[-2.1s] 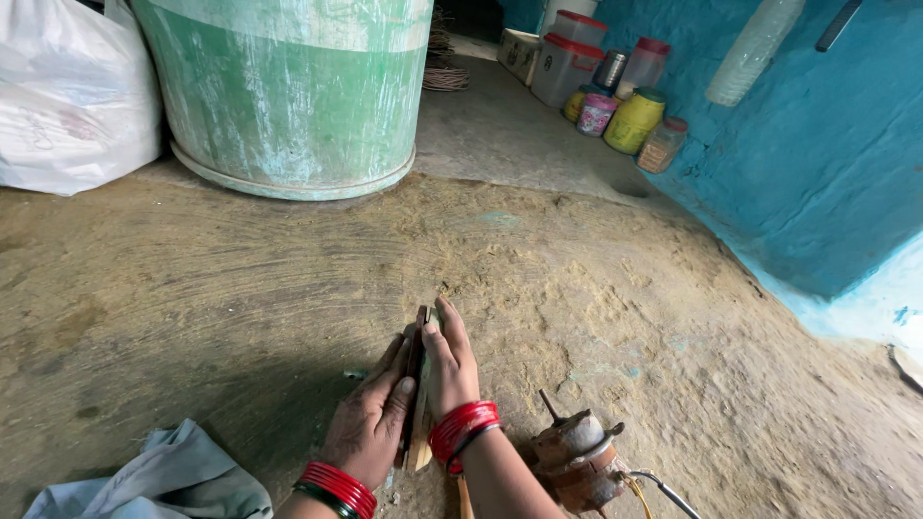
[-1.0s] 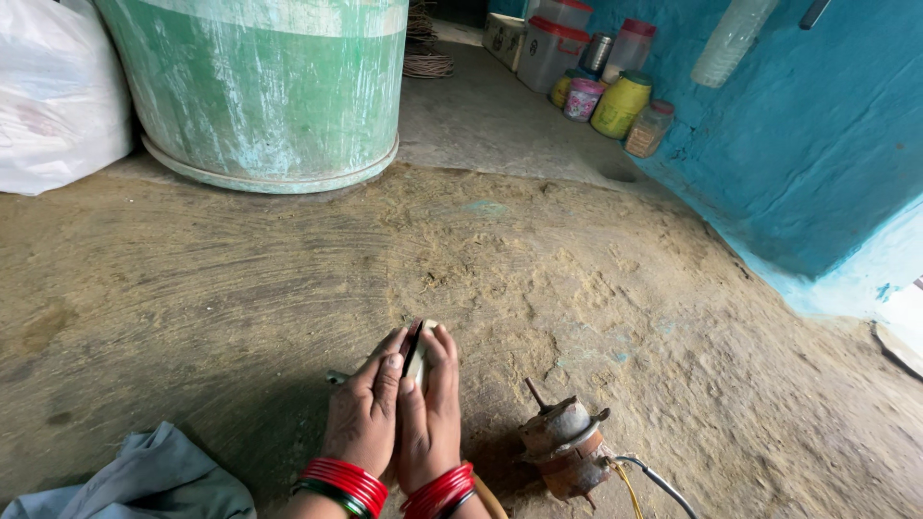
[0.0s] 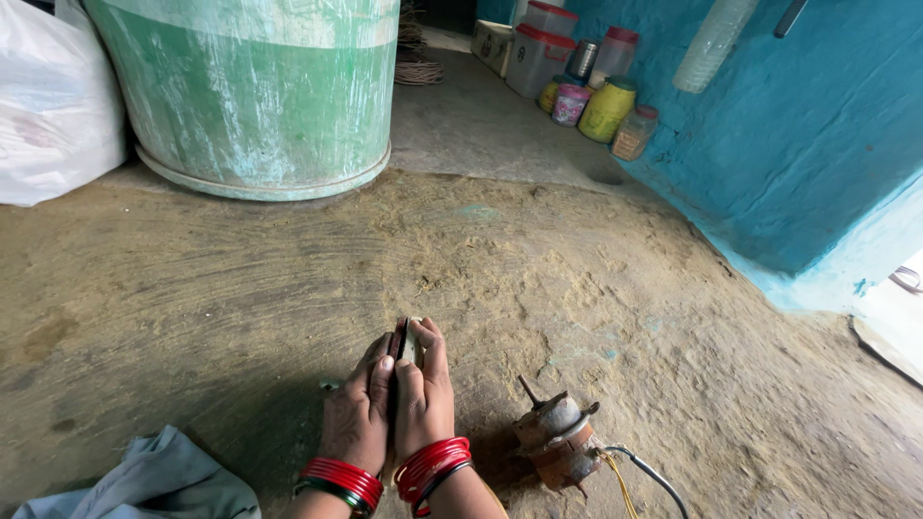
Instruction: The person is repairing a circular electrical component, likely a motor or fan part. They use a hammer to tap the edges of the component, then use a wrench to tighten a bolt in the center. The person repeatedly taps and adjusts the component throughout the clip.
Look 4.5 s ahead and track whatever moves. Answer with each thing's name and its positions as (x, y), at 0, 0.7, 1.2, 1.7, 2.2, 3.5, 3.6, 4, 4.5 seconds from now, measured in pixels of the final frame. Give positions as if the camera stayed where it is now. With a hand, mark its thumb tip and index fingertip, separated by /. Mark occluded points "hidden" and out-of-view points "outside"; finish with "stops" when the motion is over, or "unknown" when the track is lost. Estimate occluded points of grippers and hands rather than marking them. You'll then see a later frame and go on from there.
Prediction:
round red and cream ceiling fan motor housing: (402, 394) (402, 396) (363, 391) (335, 397) (381, 404) (367, 418) (367, 422) (386, 415) (417, 426)
left hand: (383, 355)/(385, 334) (384, 358)/(384, 339) (325, 348)/(333, 346) (269, 365)/(299, 371) (365, 359)/(382, 343) (332, 331)/(340, 349) (331, 337)/(344, 334) (376, 343)/(386, 324) (417, 357)/(425, 340)
right hand: (409, 363)/(412, 325) (405, 309)/(404, 302) (346, 431)/(348, 387) (376, 345)/(387, 321) (409, 327)/(406, 316) (367, 442)/(396, 412) (396, 412)/(408, 401) (388, 390)/(412, 354) (423, 395)/(446, 364)

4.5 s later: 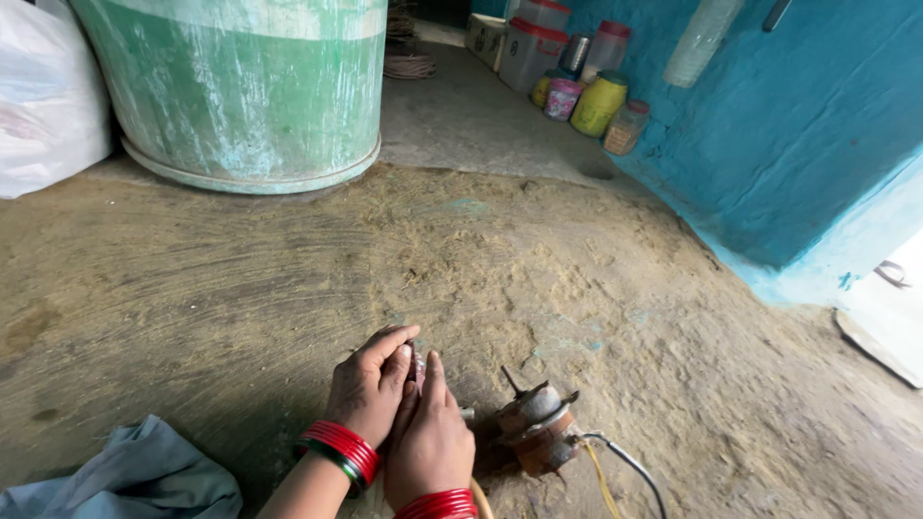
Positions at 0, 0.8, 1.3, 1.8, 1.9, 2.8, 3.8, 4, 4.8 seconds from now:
round red and cream ceiling fan motor housing: (405, 415) (404, 437) (390, 431) (386, 443) (385, 445) (389, 436) (411, 430) (412, 432) (397, 453)
left hand: (406, 346)/(414, 330) (404, 364)/(410, 347) (401, 362)/(392, 361) (400, 375)/(397, 360) (396, 375)/(391, 364) (401, 366)/(392, 373) (400, 373)/(395, 339) (400, 376)/(400, 344) (400, 340)/(398, 344)
right hand: (412, 384)/(435, 354) (423, 362)/(427, 348) (425, 365)/(444, 374) (418, 416)/(437, 388) (415, 419)/(436, 386) (403, 448)/(434, 384) (425, 411)/(421, 387) (431, 363)/(429, 345) (428, 393)/(424, 360)

